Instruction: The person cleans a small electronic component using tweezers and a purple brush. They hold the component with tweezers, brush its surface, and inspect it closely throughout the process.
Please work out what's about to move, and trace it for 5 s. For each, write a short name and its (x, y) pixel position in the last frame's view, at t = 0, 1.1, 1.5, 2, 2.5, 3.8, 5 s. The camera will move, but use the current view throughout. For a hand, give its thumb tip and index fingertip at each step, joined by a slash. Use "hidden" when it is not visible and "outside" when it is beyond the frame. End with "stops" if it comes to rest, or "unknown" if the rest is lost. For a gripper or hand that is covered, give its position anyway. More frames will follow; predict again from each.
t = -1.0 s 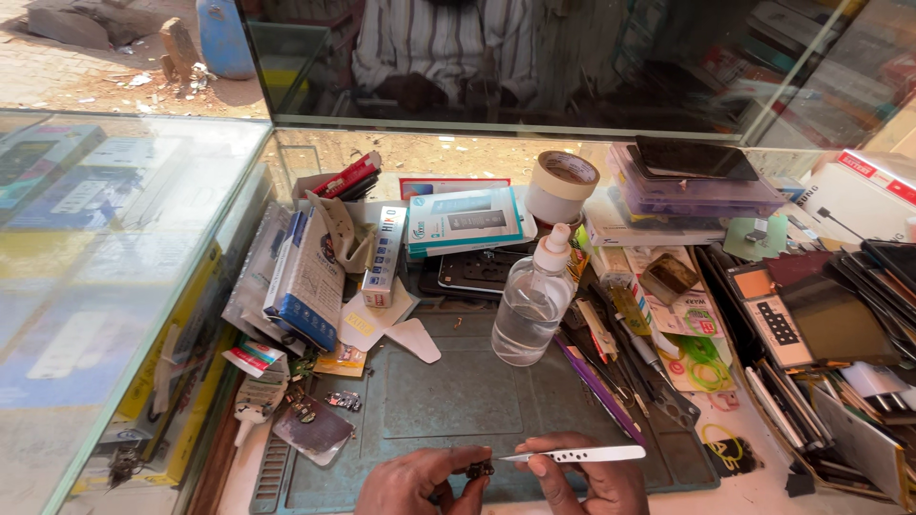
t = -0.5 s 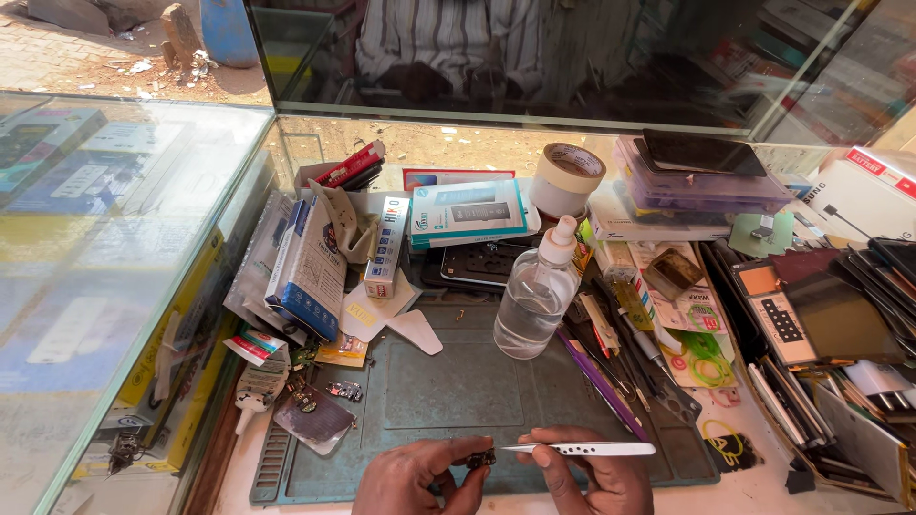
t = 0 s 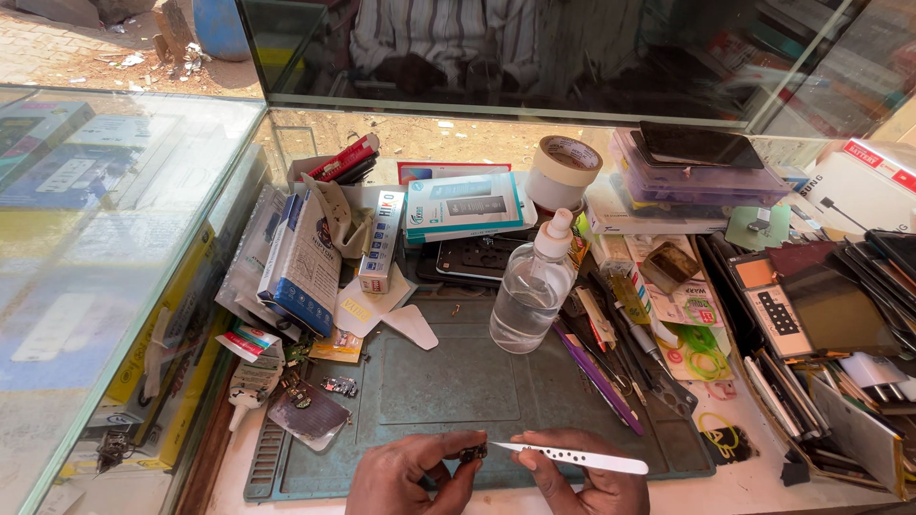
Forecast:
silver tweezers with holes: (572, 456) (562, 480) (546, 483) (552, 483) (545, 483) (544, 491) (583, 476)
small black electronic component: (472, 454) (474, 450) (469, 443) (461, 442) (458, 440) (474, 456) (486, 445)
left hand: (473, 472)/(479, 432) (481, 474)/(476, 422) (469, 460)/(464, 411) (464, 457)/(468, 424) (464, 456)/(465, 424) (476, 471)/(470, 442) (479, 468)/(477, 424)
right hand: (532, 455)/(532, 438) (519, 465)/(527, 441) (509, 472)/(522, 447) (515, 473)/(524, 453) (511, 475)/(522, 458) (501, 478)/(513, 462) (535, 471)/(536, 457)

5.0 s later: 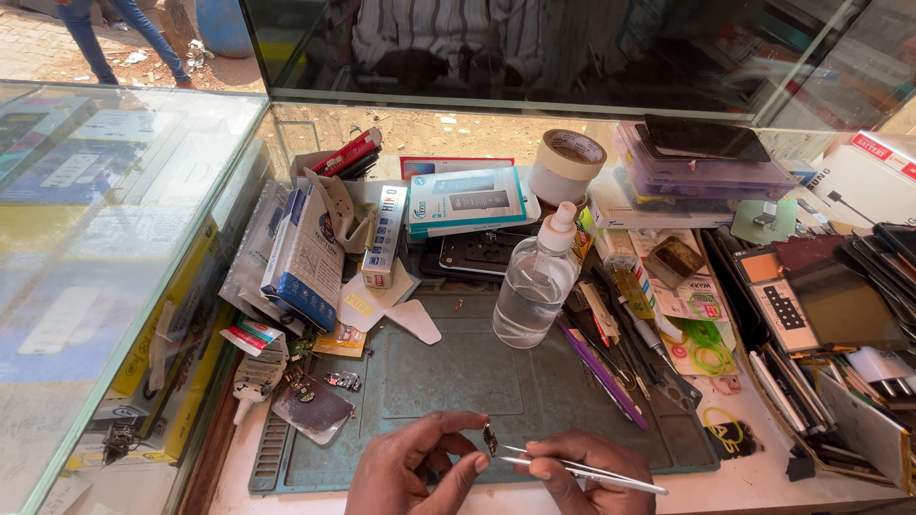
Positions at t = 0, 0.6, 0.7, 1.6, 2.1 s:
small black electronic component: (490, 439) (478, 440) (479, 439) (473, 435) (471, 438)
left hand: (483, 462)/(480, 418) (480, 453)/(480, 430) (481, 454)/(478, 431) (462, 447)/(472, 416) (464, 454)/(464, 394)
right hand: (538, 465)/(540, 452) (536, 463)/(540, 454) (538, 465)/(540, 456) (578, 453)/(569, 447) (553, 470)/(551, 445)

